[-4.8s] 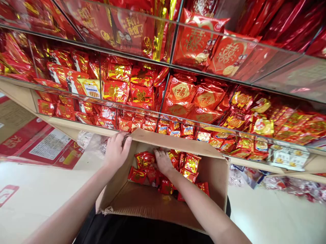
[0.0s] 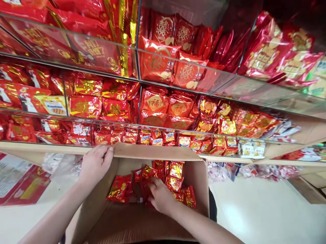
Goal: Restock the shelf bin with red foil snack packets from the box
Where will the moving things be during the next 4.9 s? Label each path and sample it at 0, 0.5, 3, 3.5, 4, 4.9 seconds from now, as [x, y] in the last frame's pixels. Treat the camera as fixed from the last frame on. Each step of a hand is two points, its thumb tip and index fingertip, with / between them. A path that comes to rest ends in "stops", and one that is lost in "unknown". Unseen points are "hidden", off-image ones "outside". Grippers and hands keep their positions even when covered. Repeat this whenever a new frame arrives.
red and gold foil snack packet: hidden hidden [180, 128] [214, 50] [210, 57] [218, 47]
red foil packet with gold character: hidden hidden [172, 168] [172, 168] [172, 168] [174, 177]
right hand: [148, 202]/[146, 186] [133, 200]/[137, 192] [219, 109]/[217, 101] [223, 26]/[227, 30] [209, 33]/[220, 24] [177, 171]/[186, 161]

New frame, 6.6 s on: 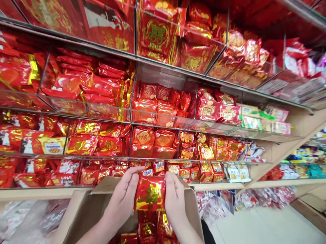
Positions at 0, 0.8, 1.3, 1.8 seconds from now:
left hand: [139, 174]/[144, 170] [99, 187]/[115, 178] [109, 183]/[116, 179] [116, 179]/[113, 181]

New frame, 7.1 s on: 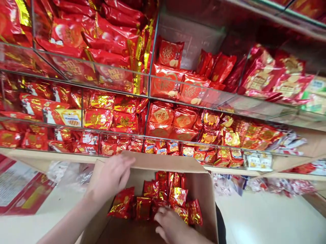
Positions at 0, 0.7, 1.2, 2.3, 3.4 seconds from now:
left hand: [128, 168]/[134, 163] [134, 211]/[138, 187] [145, 194]/[145, 193] [140, 204]/[138, 201] [142, 204]/[139, 211]
right hand: [155, 234]/[154, 226] [159, 211]/[156, 210] [158, 201]/[158, 191] [171, 193]/[169, 189] [163, 204]/[161, 199]

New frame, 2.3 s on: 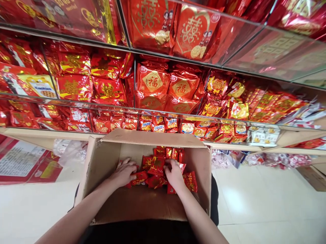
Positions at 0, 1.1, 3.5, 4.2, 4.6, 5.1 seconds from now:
dark red foil packet with round emblem: hidden [160, 176] outside hidden hidden hidden
left hand: [137, 176]/[135, 174] [136, 176]/[133, 182] [101, 142]/[101, 138] [121, 155]/[120, 147] [143, 174]/[146, 169] [153, 179]/[151, 174]
right hand: [167, 166]/[165, 163] [156, 176]/[155, 172] outside [163, 186]/[162, 185] [180, 169]/[177, 160] [177, 171]/[178, 167]

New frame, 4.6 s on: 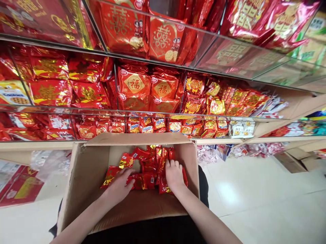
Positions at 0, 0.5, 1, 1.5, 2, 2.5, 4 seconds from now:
shiny red and gold snack packet: hidden hidden hidden hidden [151, 183] [150, 177] [125, 161]
left hand: [133, 177]/[136, 172] [145, 182]/[142, 178] [136, 174]/[132, 171] [136, 175]/[132, 172] [140, 176]/[139, 171] [149, 179]/[146, 175] [120, 155]/[120, 156]
right hand: [170, 169]/[167, 160] [168, 171]/[169, 167] [152, 192]/[148, 189] [170, 179]/[164, 173] [162, 181]/[157, 177] [166, 178]/[163, 178] [161, 168]/[157, 164]

